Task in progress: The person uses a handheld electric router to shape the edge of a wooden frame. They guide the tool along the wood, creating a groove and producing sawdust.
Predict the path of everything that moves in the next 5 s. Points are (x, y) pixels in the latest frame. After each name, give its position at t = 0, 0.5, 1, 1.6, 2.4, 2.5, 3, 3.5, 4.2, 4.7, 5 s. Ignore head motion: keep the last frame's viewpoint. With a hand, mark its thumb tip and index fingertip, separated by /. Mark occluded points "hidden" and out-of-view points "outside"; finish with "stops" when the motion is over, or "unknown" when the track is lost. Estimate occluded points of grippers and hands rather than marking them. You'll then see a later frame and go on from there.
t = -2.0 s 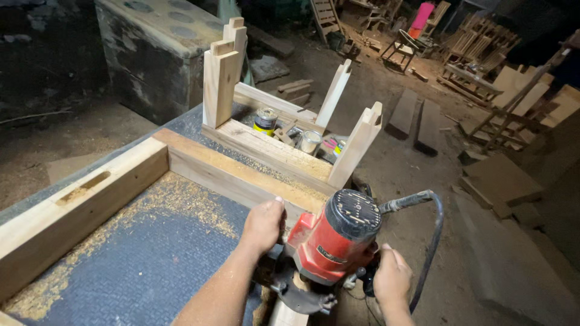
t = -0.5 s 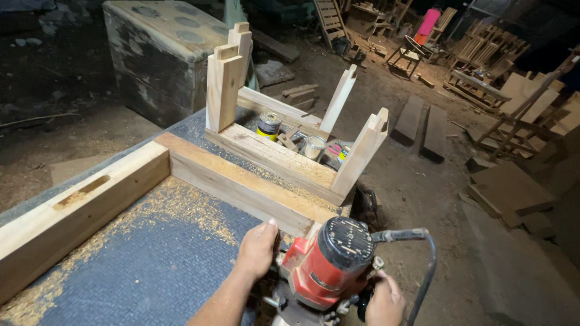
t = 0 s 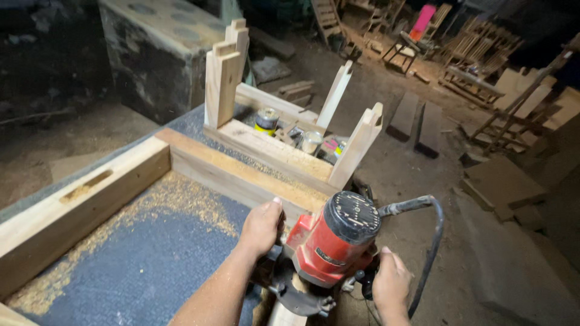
right hand: (387, 254)/(380, 260) (387, 255)/(376, 263) (377, 257)/(371, 256) (382, 261)/(380, 262) (385, 257)/(380, 262) (378, 260)/(376, 255) (384, 252)/(379, 254) (383, 262)/(375, 259) (377, 260)/(374, 253) (376, 261)/(375, 255) (381, 260)/(375, 263)

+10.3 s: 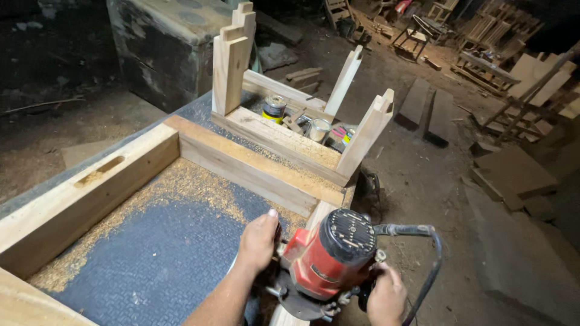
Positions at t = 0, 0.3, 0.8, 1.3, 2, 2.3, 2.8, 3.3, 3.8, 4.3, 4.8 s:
right hand: (380, 271)/(377, 264) (384, 270)/(382, 265) (382, 264)/(374, 264) (388, 264)/(381, 275) stops

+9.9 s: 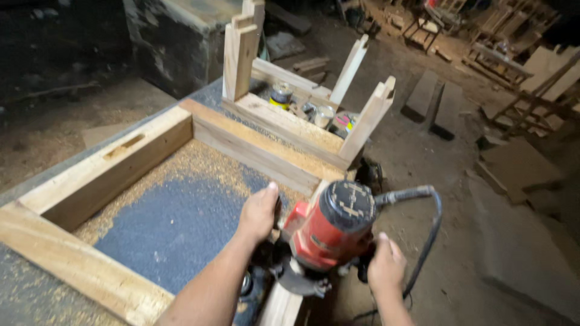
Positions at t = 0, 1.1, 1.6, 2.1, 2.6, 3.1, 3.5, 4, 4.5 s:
red and black electric router: (324, 238) (322, 246) (323, 243) (330, 235) (340, 224) (345, 218) (342, 218) (338, 221) (337, 222)
left hand: (272, 190)/(277, 210) (271, 193)/(272, 213) (267, 195)/(271, 213) (272, 182)/(275, 204) (283, 177)/(286, 194) (287, 172)/(288, 188) (285, 170)/(289, 190) (287, 172)/(291, 191) (291, 177)/(295, 189)
right hand: (384, 239)/(377, 250) (379, 249)/(368, 250) (382, 242)/(373, 242) (386, 239)/(383, 236) (396, 224)/(388, 225) (400, 223)/(399, 218) (396, 218)/(393, 221) (390, 222)/(389, 221) (392, 225)/(385, 231)

